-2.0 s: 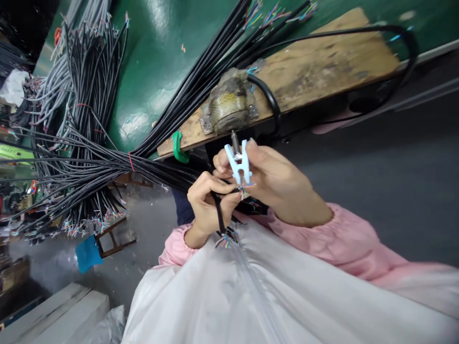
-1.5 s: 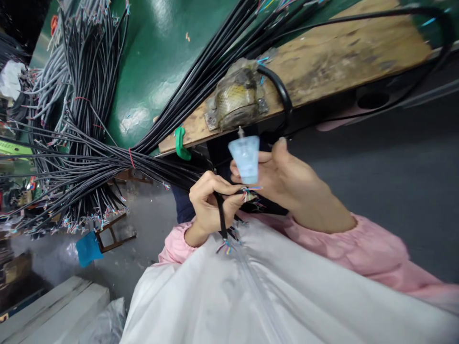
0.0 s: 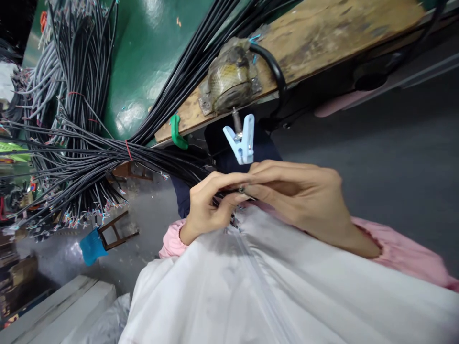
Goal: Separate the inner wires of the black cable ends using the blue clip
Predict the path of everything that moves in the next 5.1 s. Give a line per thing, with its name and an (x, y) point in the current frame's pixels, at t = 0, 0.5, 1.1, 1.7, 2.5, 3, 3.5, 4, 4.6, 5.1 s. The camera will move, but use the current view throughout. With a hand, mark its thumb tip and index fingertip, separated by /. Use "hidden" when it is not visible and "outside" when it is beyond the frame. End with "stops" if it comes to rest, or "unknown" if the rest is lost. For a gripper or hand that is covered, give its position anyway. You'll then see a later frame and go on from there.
red-tied bundle of black cables: (152, 158) (152, 157) (152, 155) (152, 156) (134, 155) (138, 165) (147, 165) (148, 161) stops
left hand: (246, 196)/(250, 177) (235, 197)/(250, 209) (245, 171)/(253, 182) (247, 192)/(274, 204) (160, 76)/(158, 84) (292, 160)/(314, 143) (215, 188)/(212, 188) (224, 189)/(234, 179) (233, 190)/(236, 180) (235, 180)/(237, 181)
right hand: (239, 185)/(245, 196) (249, 179)/(247, 193) (247, 118)/(225, 147) (233, 147)/(221, 159) (195, 190)/(184, 166) (196, 205)/(182, 192) (195, 201)/(185, 201) (230, 180)/(227, 187) (234, 186)/(225, 182) (237, 174)/(233, 178)

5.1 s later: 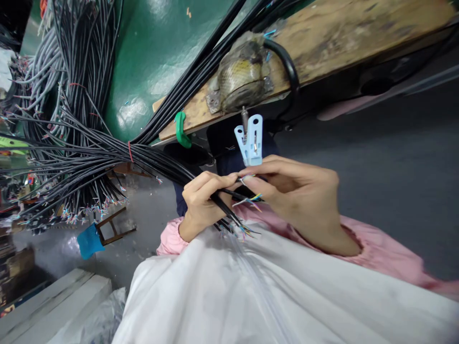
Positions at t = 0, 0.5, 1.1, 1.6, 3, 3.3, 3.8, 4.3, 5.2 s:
right hand: (242, 175)/(238, 179) (240, 171)/(236, 175) (235, 179)/(232, 186) (236, 186)/(230, 182) (252, 173)/(245, 178) (240, 178)/(235, 179) (238, 179)/(231, 183) (252, 172)/(247, 180) (248, 173)/(241, 178)

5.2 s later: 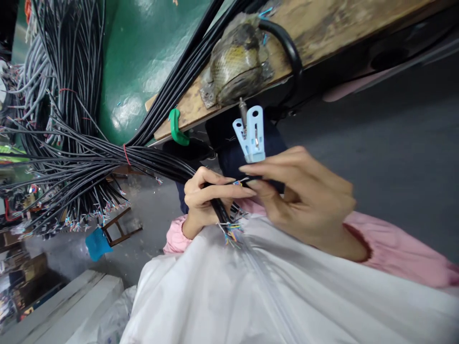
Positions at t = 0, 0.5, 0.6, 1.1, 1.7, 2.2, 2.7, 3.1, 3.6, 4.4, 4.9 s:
left hand: (242, 194)/(247, 192) (264, 195)/(248, 188) (268, 193)/(249, 189) (272, 162)/(248, 174) (268, 186)/(258, 179) (253, 191)/(248, 184) (254, 192)/(250, 186) (257, 190)/(255, 185) (248, 194)/(245, 197) (236, 202)/(250, 196) (251, 217)/(248, 201)
right hand: (251, 170)/(243, 177) (262, 155)/(260, 167) (270, 133)/(251, 150) (263, 102)/(230, 147) (264, 191)/(271, 199) (263, 173)/(258, 187) (257, 176)/(253, 190) (274, 177)/(256, 189) (257, 182)/(253, 191) (255, 180)/(253, 188) (250, 194)/(261, 204)

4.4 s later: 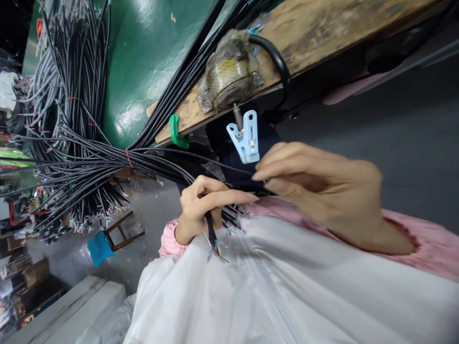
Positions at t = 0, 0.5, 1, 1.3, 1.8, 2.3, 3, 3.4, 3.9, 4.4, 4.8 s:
left hand: (234, 201)/(247, 196) (248, 216)/(246, 201) (259, 196)/(249, 190) (253, 172)/(242, 175) (261, 170)/(248, 172) (223, 213)/(224, 203) (239, 190)/(227, 188) (232, 184)/(231, 187) (234, 194)/(251, 195) (231, 198)/(244, 205) (236, 195)/(245, 201)
right hand: (251, 180)/(248, 187) (246, 193)/(257, 203) (257, 127)/(235, 153) (244, 115)/(226, 143) (260, 107)/(225, 151) (232, 190)/(234, 198) (234, 187)/(223, 180) (233, 177)/(227, 181) (239, 174)/(239, 187) (236, 185)/(227, 198) (246, 174)/(235, 185)

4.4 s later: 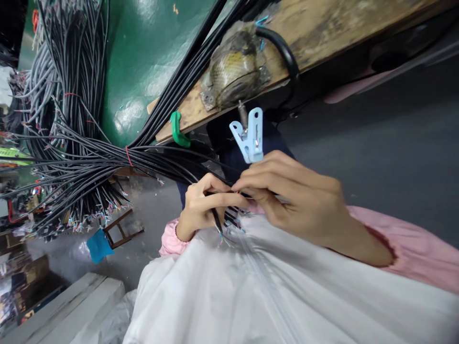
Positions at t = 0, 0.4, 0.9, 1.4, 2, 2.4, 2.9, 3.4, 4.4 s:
left hand: (233, 198)/(247, 205) (239, 195)/(248, 202) (251, 182)/(270, 192) (257, 166)/(273, 170) (248, 176)/(241, 175) (244, 180)/(242, 178) (240, 183)/(243, 188) (282, 197)/(263, 194) (240, 201)/(261, 215)
right hand: (239, 185)/(230, 199) (250, 174)/(238, 185) (266, 120)/(235, 148) (262, 103)/(231, 154) (237, 194)/(239, 188) (236, 178)/(243, 174) (250, 174)/(238, 182) (292, 187)/(280, 198) (259, 194)/(249, 206)

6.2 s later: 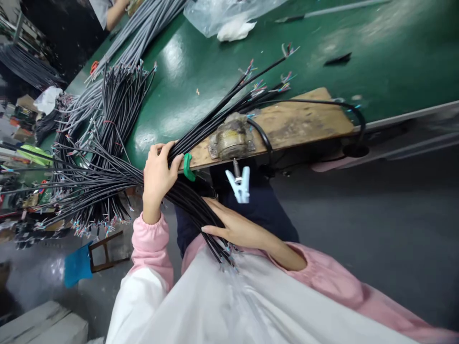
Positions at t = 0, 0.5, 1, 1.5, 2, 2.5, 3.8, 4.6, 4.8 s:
red-tied bundle of black cables: (171, 191) (165, 187) (164, 188) (163, 190) (156, 187) (161, 185) (165, 185) stops
left hand: (179, 156)/(174, 143) (175, 159)/(163, 155) (175, 157)/(162, 159) (187, 140)/(187, 138) (232, 144)/(244, 130) (212, 216)/(214, 215) (235, 226)/(234, 224) (238, 225)/(242, 216) (234, 222)/(236, 207)
right hand: (200, 226)/(189, 198) (199, 221)/(193, 195) (200, 220)/(189, 199) (199, 220)/(188, 200) (197, 220)/(188, 203) (198, 219)/(192, 213) (238, 213)/(240, 224) (238, 216)/(238, 229) (235, 215)/(230, 210)

